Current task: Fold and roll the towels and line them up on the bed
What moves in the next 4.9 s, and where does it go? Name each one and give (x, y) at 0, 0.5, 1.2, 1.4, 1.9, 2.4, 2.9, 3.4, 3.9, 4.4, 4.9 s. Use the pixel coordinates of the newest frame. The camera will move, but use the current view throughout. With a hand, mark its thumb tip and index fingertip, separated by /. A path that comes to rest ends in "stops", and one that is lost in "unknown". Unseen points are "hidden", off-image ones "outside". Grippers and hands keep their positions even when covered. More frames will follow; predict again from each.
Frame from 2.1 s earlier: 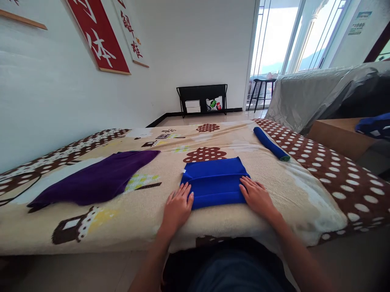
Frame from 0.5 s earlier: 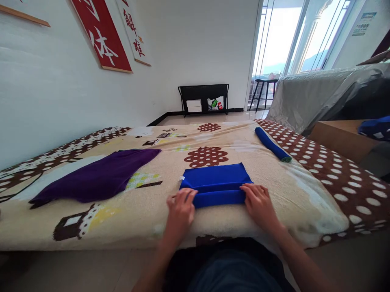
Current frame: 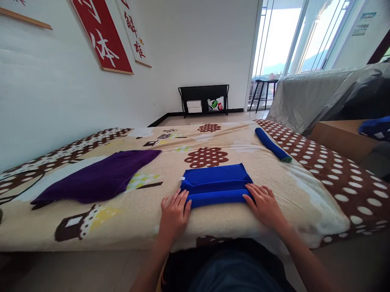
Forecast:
left hand: (190, 202)/(191, 192) (199, 196)/(200, 189) (193, 192)/(193, 185) (193, 191)/(195, 185) (193, 186)/(193, 181) (212, 185)/(213, 176) (208, 184)/(208, 177) (203, 178)/(199, 170) (212, 175)/(211, 168) (197, 175)/(201, 167) (188, 168)/(190, 168)
right hand: (244, 195)/(243, 187) (233, 193)/(233, 185) (243, 185)/(240, 180) (240, 185)/(237, 181) (237, 181)/(238, 178) (223, 183)/(222, 177) (231, 181)/(229, 175) (235, 173)/(241, 165) (218, 176)/(218, 167) (234, 173)/(233, 166) (236, 166)/(234, 164)

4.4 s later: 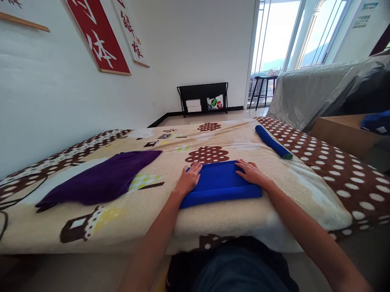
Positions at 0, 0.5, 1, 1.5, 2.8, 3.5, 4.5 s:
left hand: (199, 175)/(202, 166) (190, 168)/(191, 167) (187, 166)/(187, 166) (212, 173)/(215, 166) (181, 206)/(189, 195) (204, 204)/(207, 190) (212, 191)/(215, 184)
right hand: (236, 172)/(234, 165) (237, 165)/(235, 163) (240, 165)/(237, 163) (220, 175)/(217, 164) (254, 193)/(247, 186) (235, 202)/(228, 186) (223, 188)/(219, 185)

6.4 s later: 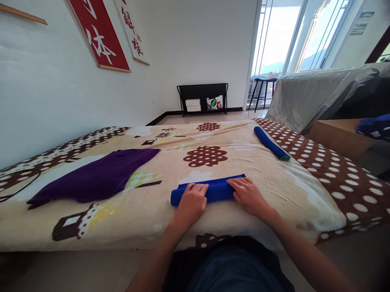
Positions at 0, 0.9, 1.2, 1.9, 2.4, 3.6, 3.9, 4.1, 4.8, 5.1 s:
blue towel with a white tag: (213, 190) (213, 187) (214, 188) (213, 181) (211, 180) (214, 171) (229, 150) (233, 151) (238, 165) (267, 148)
left hand: (202, 194)/(208, 187) (216, 189)/(216, 183) (189, 193)/(190, 185) (187, 186)/(192, 181) (204, 191)/(205, 175) (189, 186)/(191, 176) (213, 193)/(212, 182) (225, 200)/(224, 196) (231, 215)/(229, 201) (232, 223)/(232, 195)
right hand: (234, 190)/(226, 184) (218, 186)/(217, 182) (242, 181)/(240, 176) (239, 178)/(235, 176) (227, 185)/(219, 172) (240, 164)/(233, 156) (231, 128)/(225, 119) (219, 126)/(213, 122) (227, 141)/(225, 134) (277, 115)/(273, 101)

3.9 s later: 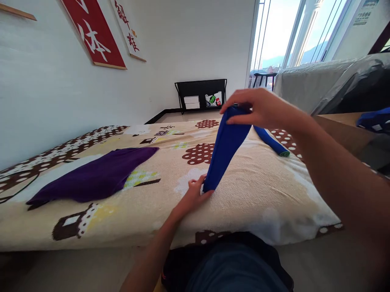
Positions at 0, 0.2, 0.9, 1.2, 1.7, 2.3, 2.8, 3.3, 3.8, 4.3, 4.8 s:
blue towel with a white tag: (225, 147) (229, 148) (234, 161) (265, 144) (282, 124) (254, 133) (256, 136) (260, 138) stops
purple towel: (97, 175) (97, 175) (97, 175) (97, 175) (97, 175) (97, 175) (97, 175) (94, 174) (117, 174) (176, 179) (206, 177)
left hand: (211, 190)/(210, 180) (223, 197)/(223, 194) (229, 212)/(227, 198) (231, 220)/(230, 193) (229, 217)/(233, 198) (226, 217)/(231, 198) (139, 176)/(134, 171) (119, 170)/(117, 172) (156, 135)/(153, 133) (201, 168)/(206, 164) (157, 172)/(150, 169)
right hand: (227, 124)/(221, 115) (214, 122)/(208, 118) (222, 137)/(221, 130) (275, 109)/(271, 95) (280, 85)/(295, 86) (268, 146)/(264, 145) (273, 151)/(267, 143) (276, 148)/(272, 139) (238, 158)/(234, 153) (244, 156)/(242, 154) (282, 151)/(279, 161)

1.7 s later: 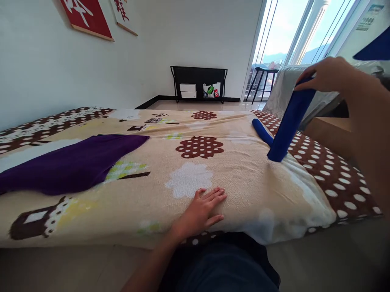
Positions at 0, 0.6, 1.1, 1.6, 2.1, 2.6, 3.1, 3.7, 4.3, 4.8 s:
blue towel with a white tag: (290, 123) (256, 130) (258, 134) (263, 137) stops
purple towel: (74, 164) (74, 164) (74, 164) (68, 162) (94, 166) (169, 177) (202, 173) (201, 178) (202, 184) (201, 182)
left hand: (225, 219)/(230, 198) (222, 219)/(228, 198) (125, 168)/(119, 162) (101, 161)/(97, 162) (146, 122)/(144, 119) (200, 166)/(205, 161) (147, 165)/(138, 161) (127, 177)/(120, 174) (160, 156)/(158, 149) (150, 155)/(148, 153)
right hand: (292, 80)/(306, 83) (267, 145)/(263, 144) (272, 151)/(267, 142) (276, 148)/(273, 139) (240, 156)/(234, 150) (248, 155)/(246, 153) (283, 151)/(279, 161) (281, 172)/(278, 171) (276, 182)/(273, 179) (283, 174)/(282, 172)

